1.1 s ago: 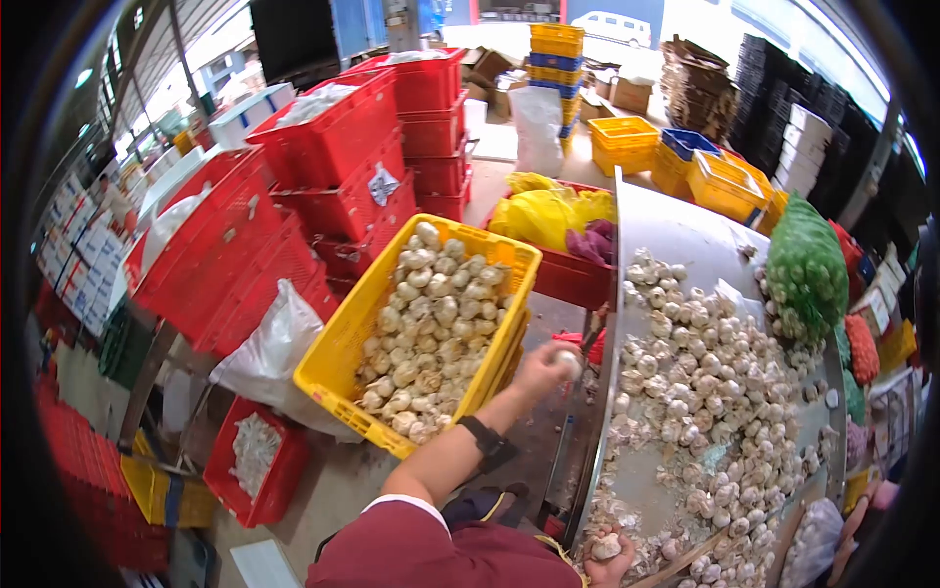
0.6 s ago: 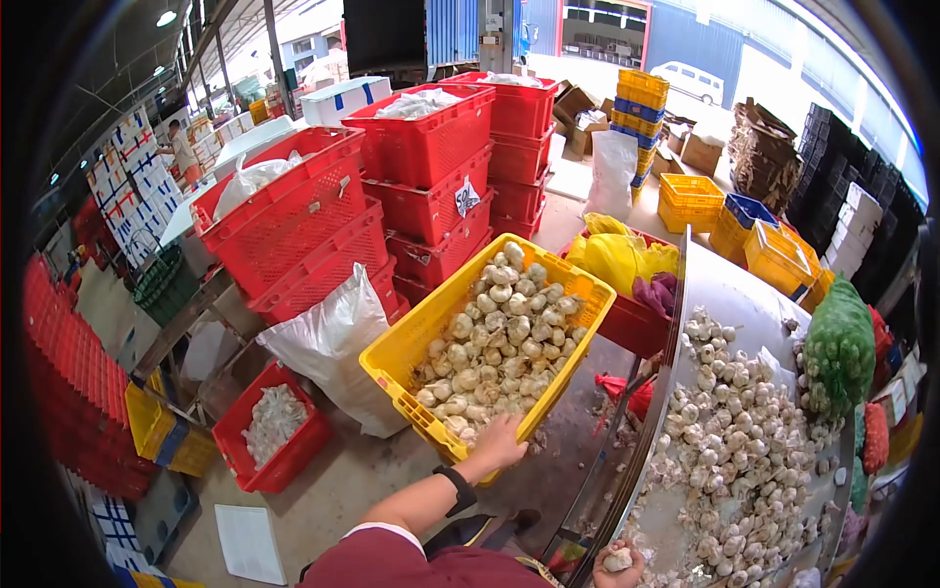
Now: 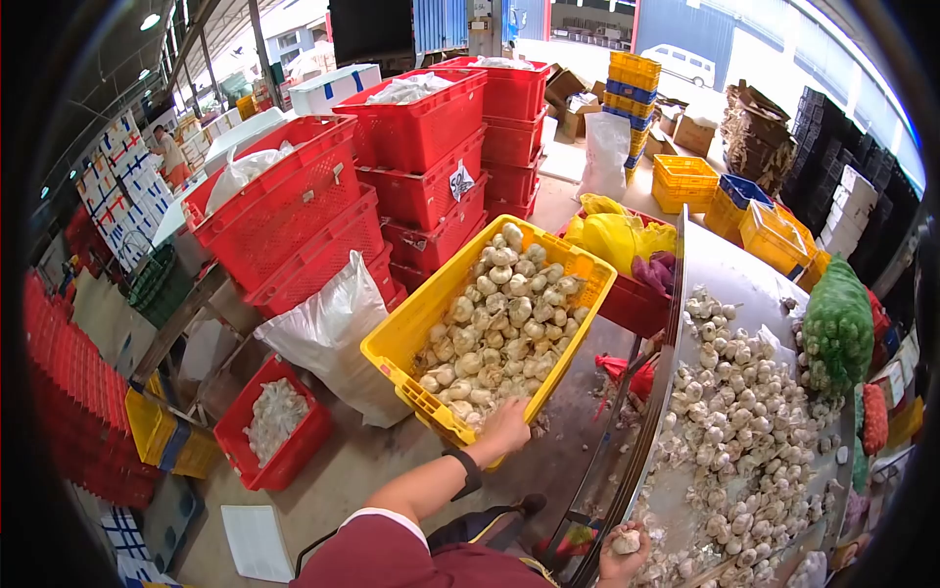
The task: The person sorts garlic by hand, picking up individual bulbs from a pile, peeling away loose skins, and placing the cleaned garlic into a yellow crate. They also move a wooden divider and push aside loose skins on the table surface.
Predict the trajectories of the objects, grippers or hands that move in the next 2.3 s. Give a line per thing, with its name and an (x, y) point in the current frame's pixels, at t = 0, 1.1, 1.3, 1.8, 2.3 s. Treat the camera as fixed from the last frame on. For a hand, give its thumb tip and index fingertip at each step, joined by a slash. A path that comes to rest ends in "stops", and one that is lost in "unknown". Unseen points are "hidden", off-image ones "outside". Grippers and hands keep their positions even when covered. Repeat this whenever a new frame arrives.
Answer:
garlic bulb with loose skin: (627, 542) (620, 556) (642, 545) (679, 512) (691, 495)
left hand: (524, 422)/(528, 399) (584, 427)/(602, 403) (658, 413)/(672, 399) (691, 401)/(700, 396) (755, 407)/(754, 397)
right hand: (645, 531)/(641, 522) (636, 549)/(642, 536) (653, 540)/(661, 524) (689, 508)/(693, 493) (712, 482)/(700, 466)

